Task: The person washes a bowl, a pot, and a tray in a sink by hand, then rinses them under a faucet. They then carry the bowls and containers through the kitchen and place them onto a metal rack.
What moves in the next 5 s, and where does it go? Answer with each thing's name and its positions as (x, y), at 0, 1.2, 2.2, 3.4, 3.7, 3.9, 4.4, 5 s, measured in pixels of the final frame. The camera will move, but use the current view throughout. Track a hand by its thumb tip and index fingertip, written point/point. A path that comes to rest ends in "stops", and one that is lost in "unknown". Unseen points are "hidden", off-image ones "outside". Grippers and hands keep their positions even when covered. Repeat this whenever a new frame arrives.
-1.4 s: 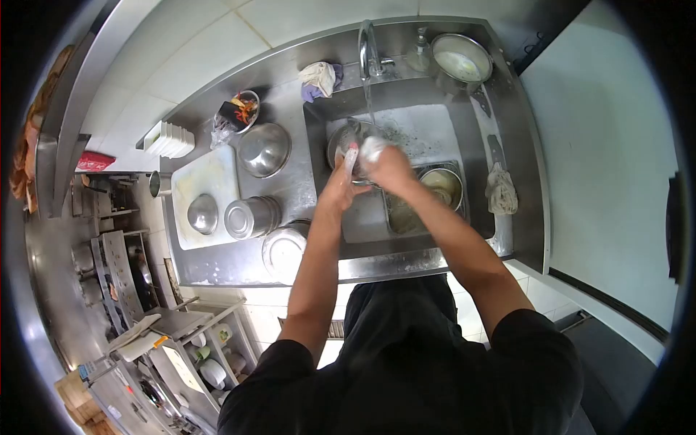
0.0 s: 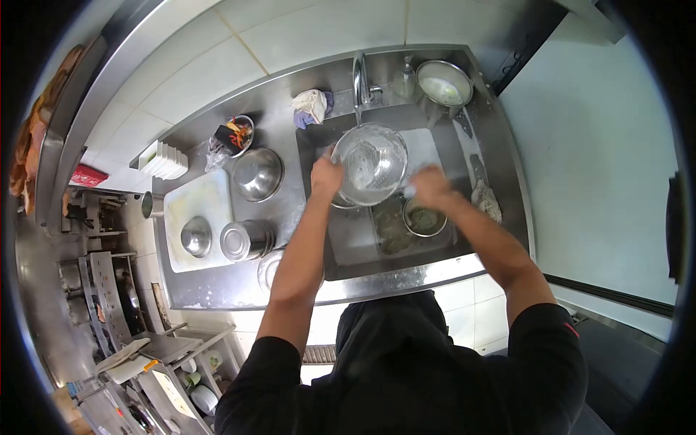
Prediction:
shallow steel bowl: (369, 164) (357, 147) (364, 164) (361, 138) (345, 177) (375, 154) (306, 149) (197, 197)
white soapy dishcloth: (410, 190) (442, 87) stops
left hand: (338, 158)/(336, 146) (333, 158)/(333, 153) (339, 144)/(333, 139) (329, 154)/(330, 150) (323, 192)/(323, 192) (352, 172)/(355, 174) (280, 161)/(282, 134) (201, 216)/(208, 219)
right hand: (422, 188)/(413, 183) (375, 126)/(372, 117) (378, 140)/(373, 136) (391, 147)/(392, 147) (377, 178)/(375, 178) (400, 136)/(398, 130) (370, 142)/(365, 131) (408, 180)/(407, 172)

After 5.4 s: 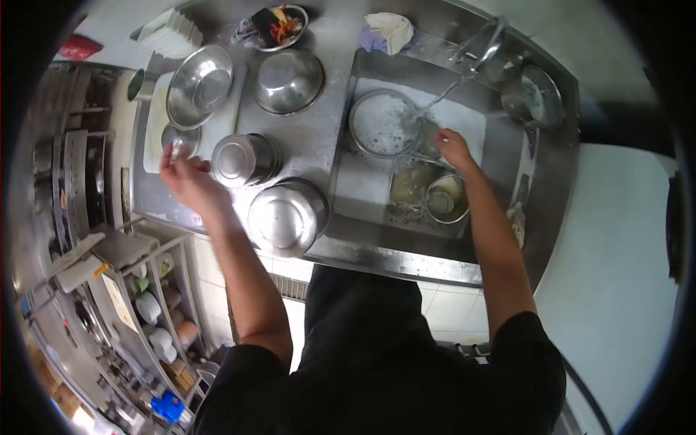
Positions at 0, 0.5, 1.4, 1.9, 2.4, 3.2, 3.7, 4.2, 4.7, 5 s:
steel mixing bowl: hidden hidden (383, 125) (392, 123) (396, 119) (425, 127) (428, 158) (436, 158) (427, 175) (431, 173)
steel mixing bowl: (385, 123) (383, 122) (462, 137) stops
white soapy dishcloth: (538, 97) (538, 97) (538, 97) (532, 92) (548, 96) (466, 139) (426, 101) (476, 134) (465, 150) (457, 161)
left hand: (182, 147)/(179, 144) (388, 174)/(373, 163) (390, 161)/(388, 151) (405, 153)/(398, 145) (374, 87)/(384, 105) (401, 95)/(418, 101) (414, 114)/(423, 121) (405, 121)/(420, 130) (400, 130)/(414, 141) (423, 125)/(402, 125)
right hand: (438, 137)/(441, 133) (416, 130)/(425, 125) (474, 138)/(479, 135) (524, 80)/(528, 84) (560, 106)/(567, 94) (468, 135)/(458, 127) (434, 114)/(433, 102) (478, 134)/(473, 130) (475, 154)/(465, 153) (451, 164)/(445, 158)

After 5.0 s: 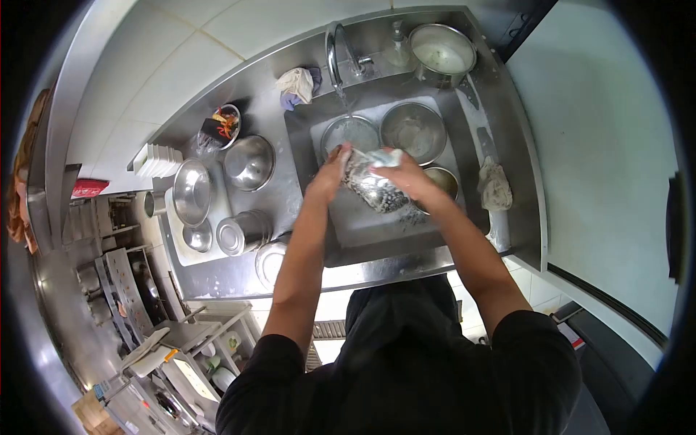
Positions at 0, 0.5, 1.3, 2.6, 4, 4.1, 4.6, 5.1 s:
steel mixing bowl: (372, 181) (354, 164) (357, 189) (377, 177) (378, 180) (381, 183) (349, 149) (349, 140)
white soapy dishcloth: (385, 159) (386, 170) (364, 222) (358, 162) (323, 181) (328, 181) (368, 185) (398, 136)
left hand: (345, 147)/(340, 154) (318, 161)/(325, 158) (325, 172)/(329, 170) (346, 195)/(339, 178) (346, 202)/(349, 199) (346, 206)/(345, 197) (342, 193)/(320, 173) (325, 172)/(321, 165)
right hand: (373, 166)/(372, 162) (390, 190)/(383, 180) (372, 229)/(361, 222) (358, 167)/(351, 161) (341, 195)/(324, 185) (344, 188)/(327, 178) (375, 178)/(373, 182) (387, 142)/(400, 138)

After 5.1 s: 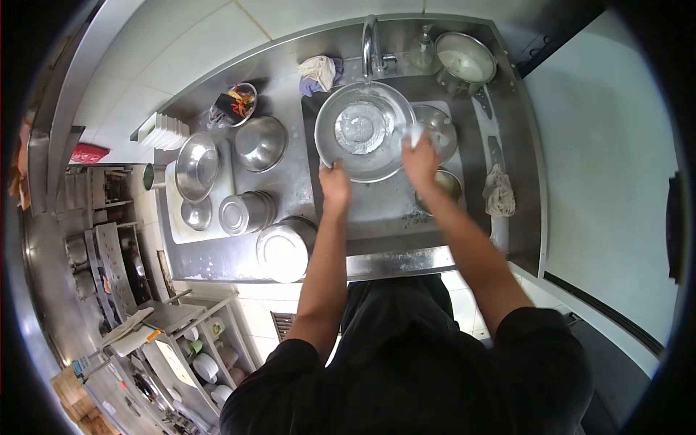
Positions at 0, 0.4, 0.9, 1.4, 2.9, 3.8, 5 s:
steel mixing bowl: (365, 132) (371, 115) (391, 110) (369, 113) (345, 97) (347, 101) (192, 167)
white soapy dishcloth: (414, 134) (435, 114) (462, 61) stops
left hand: (338, 160)/(335, 153) (351, 140)/(348, 130) (359, 93)/(363, 102) (324, 126)/(343, 116) (303, 106)/(309, 99) (325, 125)/(333, 123) (186, 190)/(185, 192)
right hand: (405, 137)/(416, 135) (428, 117)/(442, 113) (374, 130)/(380, 122) (410, 85)/(398, 90) (375, 95)/(378, 102) (375, 96)/(382, 93) (448, 151)/(450, 150)

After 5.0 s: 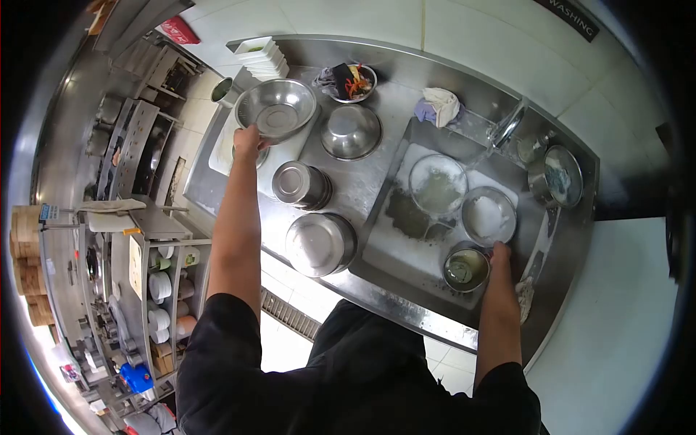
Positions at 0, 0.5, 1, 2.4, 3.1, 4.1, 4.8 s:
steel mixing bowl: (275, 110) (278, 113) (278, 113) (278, 113) (278, 113) (261, 88) (235, 93)
steel mixing bowl: (488, 215) (466, 189) (463, 168) (463, 154) (462, 167) (467, 155) (406, 163)
left hand: (256, 127)/(252, 127) (349, 128)/(341, 116) (441, 138)/(457, 145) (435, 134)/(443, 120) (361, 131)/(353, 110) (270, 117)/(270, 108) (243, 130)/(243, 121)
right hand: (495, 239)/(496, 238) (491, 197)/(495, 188) (470, 203)/(477, 191) (482, 166)/(479, 169) (490, 187)/(489, 159) (460, 166)/(457, 161) (445, 175)/(428, 153)

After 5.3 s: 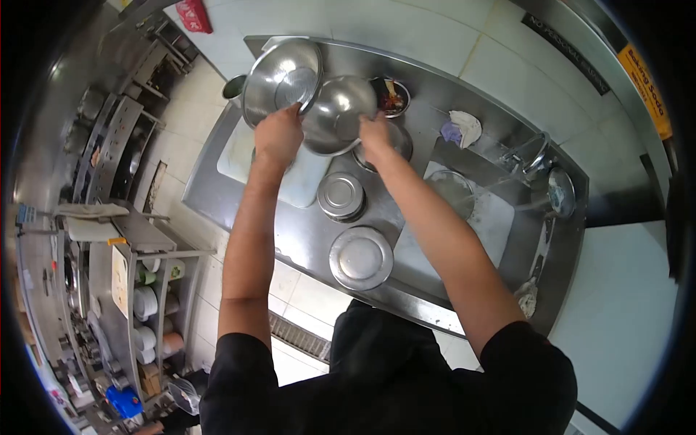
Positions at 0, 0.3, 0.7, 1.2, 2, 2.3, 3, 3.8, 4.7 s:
steel mixing bowl: (283, 83) (316, 111) (319, 119) stops
deep steel mixing bowl: (451, 194) (451, 194) (446, 198) (477, 196) (489, 185) (498, 205) (488, 207) (478, 170) (450, 166)
left hand: (298, 118)/(298, 109) (320, 136)/(323, 128) (342, 164)/(340, 150) (453, 231)/(454, 213) (459, 176)/(457, 173) (461, 175)/(471, 183) (464, 178)/(471, 176) (450, 157)/(450, 153) (336, 149)/(328, 134)
right hand: (363, 116)/(374, 109) (397, 147)/(393, 144) (459, 217)/(463, 220) (493, 199)/(491, 192) (511, 202)/(513, 192) (524, 218)/(534, 203) (523, 199)/(515, 191) (493, 190)/(488, 194) (470, 197)/(474, 186)

